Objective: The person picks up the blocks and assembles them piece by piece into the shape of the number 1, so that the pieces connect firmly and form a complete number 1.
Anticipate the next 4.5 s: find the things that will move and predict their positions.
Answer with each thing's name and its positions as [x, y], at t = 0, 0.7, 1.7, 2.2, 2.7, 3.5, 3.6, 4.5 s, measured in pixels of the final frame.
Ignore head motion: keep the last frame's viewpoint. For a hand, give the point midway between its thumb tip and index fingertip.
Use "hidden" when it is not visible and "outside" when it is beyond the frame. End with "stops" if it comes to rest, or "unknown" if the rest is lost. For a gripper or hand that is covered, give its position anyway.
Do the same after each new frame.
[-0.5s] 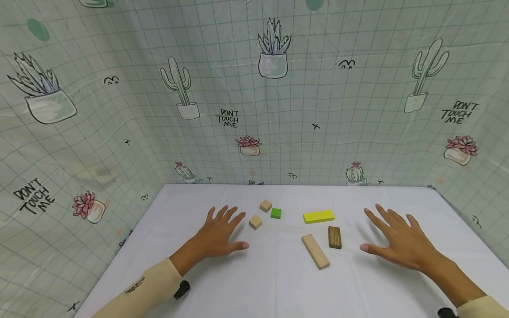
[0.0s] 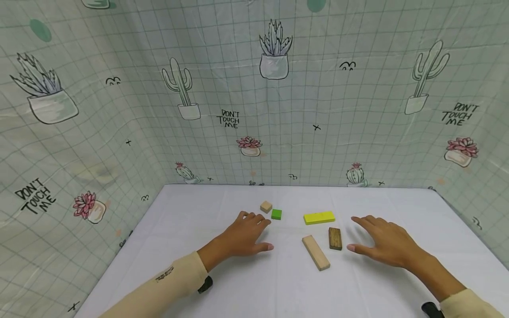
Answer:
long light wooden block: [316, 252] [316, 252] [317, 253] [316, 255] [310, 261] [301, 271] [300, 272] [297, 273]
left hand: [273, 233] [297, 239] [306, 245] [301, 250] [295, 257] [285, 268] [284, 269] [282, 271]
right hand: [351, 230] [339, 236] [335, 238] stops

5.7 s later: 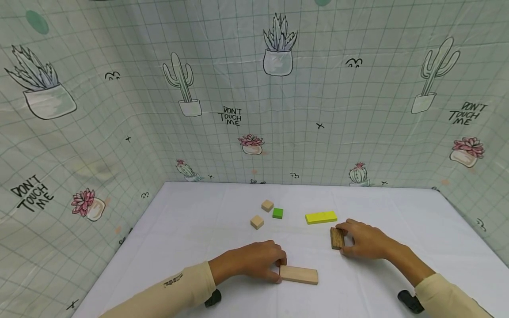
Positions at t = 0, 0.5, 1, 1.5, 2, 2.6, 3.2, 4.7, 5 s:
dark brown wooden block: [337, 238] [336, 238] [335, 241] [334, 242] [334, 244] [330, 245] [327, 248] [322, 250] [321, 250]
right hand: [338, 238] [339, 238] [339, 240] [338, 241] [336, 243] [332, 245] [329, 246] [325, 248] [324, 249]

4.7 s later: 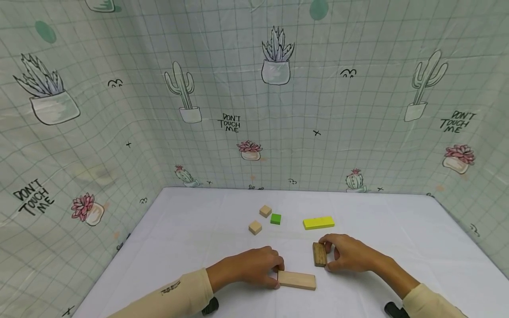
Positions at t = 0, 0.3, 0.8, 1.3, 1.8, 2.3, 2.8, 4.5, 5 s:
dark brown wooden block: [320, 254] [319, 254] [318, 256] [317, 257] [316, 258] [315, 259] [313, 259] [309, 262] [308, 261]
right hand: [323, 253] [322, 254] [321, 255] [321, 257] [319, 258] [318, 258] [316, 260] [313, 260] [312, 260]

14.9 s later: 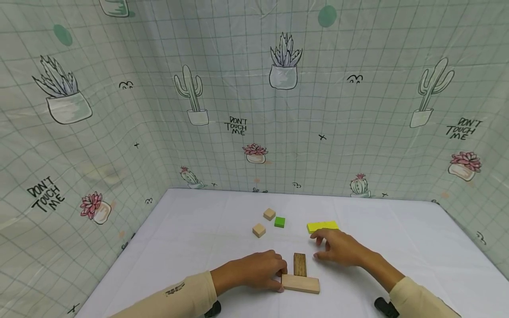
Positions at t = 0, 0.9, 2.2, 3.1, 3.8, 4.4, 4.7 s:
right hand: [314, 245] [325, 235] [333, 229] stops

